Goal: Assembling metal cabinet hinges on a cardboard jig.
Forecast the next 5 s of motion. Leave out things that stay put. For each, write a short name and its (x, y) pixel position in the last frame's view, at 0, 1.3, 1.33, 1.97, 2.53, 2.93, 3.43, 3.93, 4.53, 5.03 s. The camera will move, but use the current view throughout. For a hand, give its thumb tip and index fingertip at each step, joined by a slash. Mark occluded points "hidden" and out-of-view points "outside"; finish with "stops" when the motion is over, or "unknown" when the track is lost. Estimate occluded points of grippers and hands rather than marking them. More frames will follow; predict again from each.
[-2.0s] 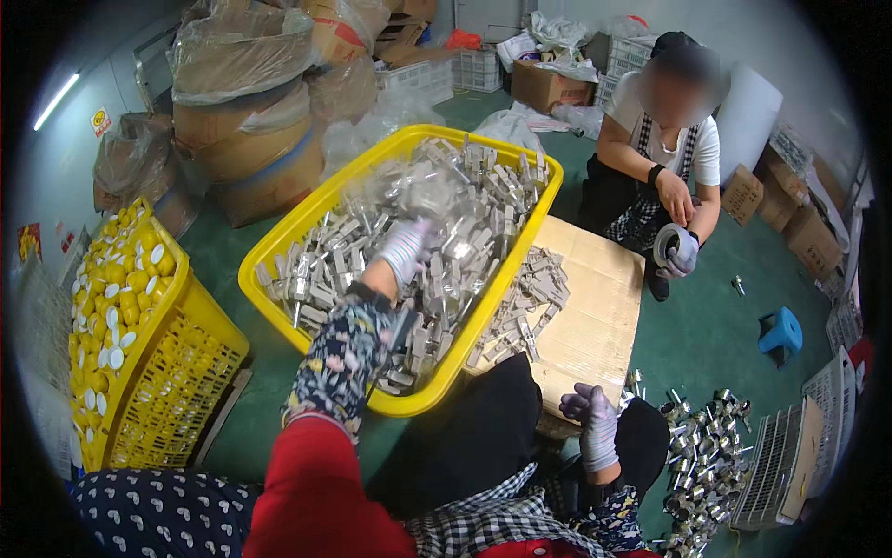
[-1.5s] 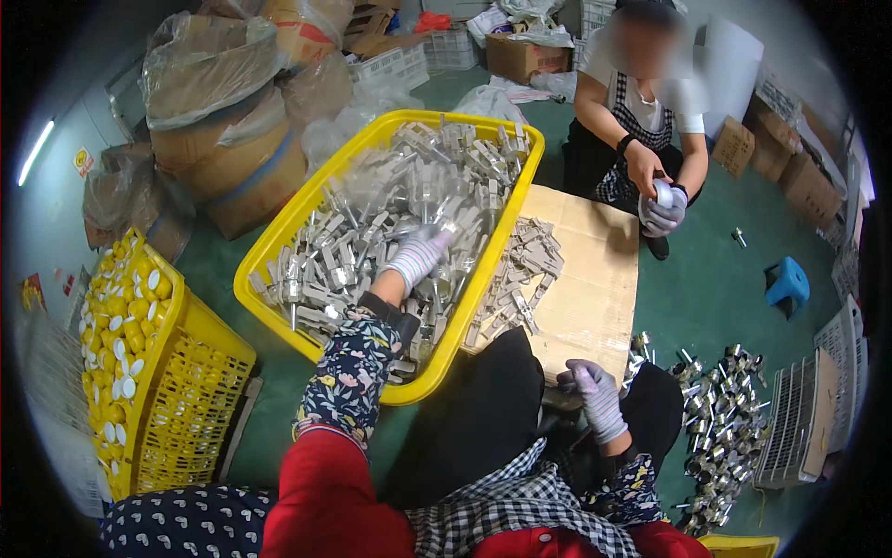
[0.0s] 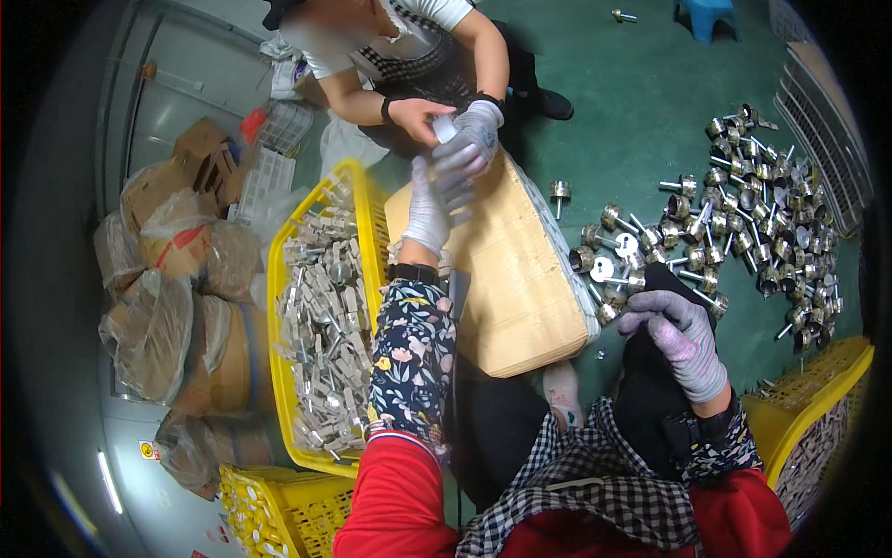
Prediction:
flat metal hinge piece: hidden (435, 342) (435, 342) (432, 339) (583, 273) (549, 309) stops
left hand: (419, 157)/(464, 173) (576, 328)/(585, 332) (573, 325)/(582, 328) (571, 326)/(577, 308) (563, 332)/(578, 336) (566, 331)/(581, 336) (573, 333)/(584, 335) (575, 334)/(584, 336) (574, 334)/(577, 331) (585, 360)/(594, 350)
right hand: (654, 324)/(635, 303) (510, 345)/(519, 327) (499, 340)/(508, 323) (451, 317)/(446, 297) (609, 266)/(607, 255) (578, 292)/(577, 285) (575, 290)/(576, 291) (574, 297)/(580, 291) (574, 295)/(593, 267) (441, 370)/(436, 359)

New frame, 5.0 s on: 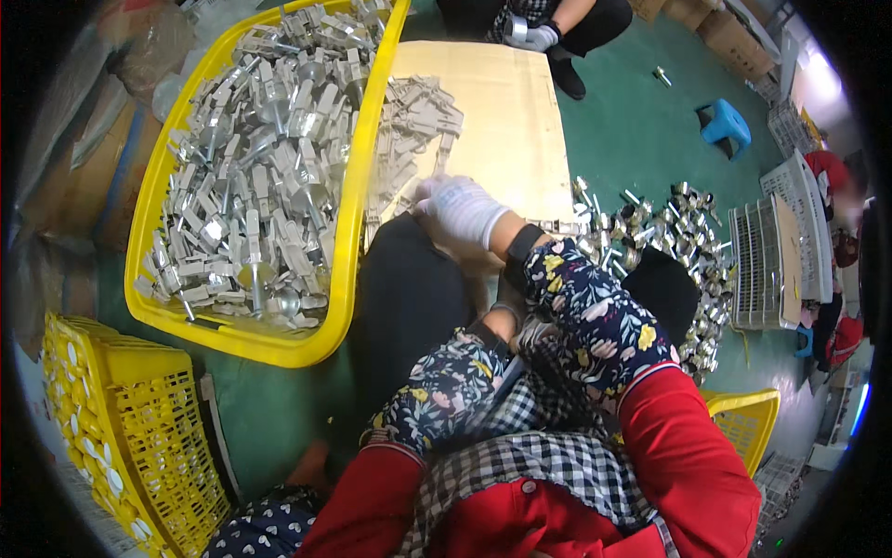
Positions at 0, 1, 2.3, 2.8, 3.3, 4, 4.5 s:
flat metal hinge piece: (415, 204) (571, 195) (558, 212) (566, 212) (575, 213) stops
flat metal hinge piece: (442, 153) (442, 153) (442, 153) (481, 172) (462, 191) (553, 189) (546, 196)
left hand: (534, 300)/(547, 295) (559, 263)/(558, 277) (560, 263)/(557, 273) (541, 288)/(543, 284) (549, 289)/(556, 279) (555, 265)/(552, 278) (555, 266)/(551, 282)
right hand: (428, 223)/(422, 211) (584, 201)/(582, 198) (576, 215)/(588, 210) (470, 170)/(467, 155) (493, 192)/(499, 184) (581, 191)/(580, 191) (573, 195)/(570, 196)

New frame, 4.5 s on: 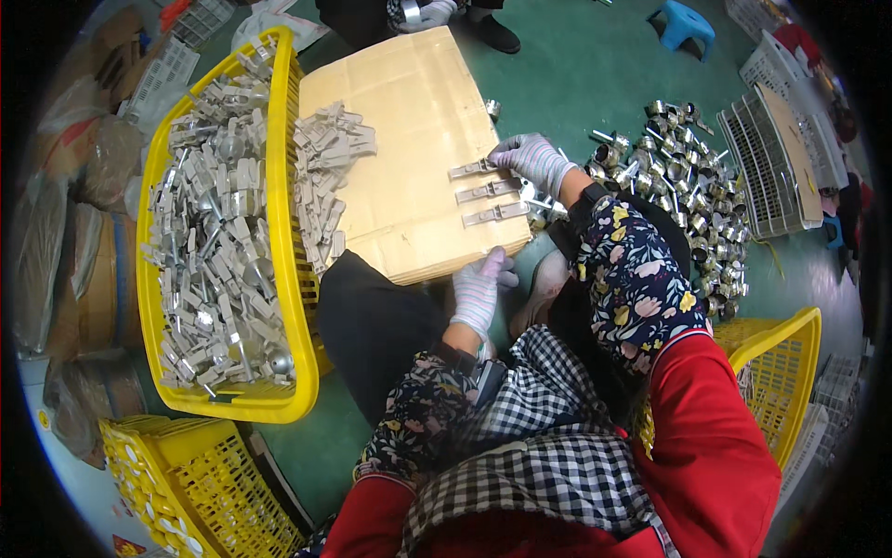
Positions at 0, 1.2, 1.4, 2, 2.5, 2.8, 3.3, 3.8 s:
flat metal hinge piece: hidden hidden hidden (410, 177) (399, 170) (387, 209) (464, 139) (467, 149)
left hand: (500, 249)/(508, 263) (531, 257)/(531, 253) (535, 255)/(535, 253) (520, 238)/(525, 244) (503, 265)/(509, 248) (479, 247)/(489, 232) (505, 247)/(513, 257) (504, 250)/(507, 256)
right hand: (493, 160)/(493, 160) (322, 272)/(311, 277) (335, 268)/(330, 269) (429, 144)/(422, 134) (412, 186)/(414, 177) (414, 194)/(418, 184) (484, 130)/(485, 127) (488, 140)/(491, 144)

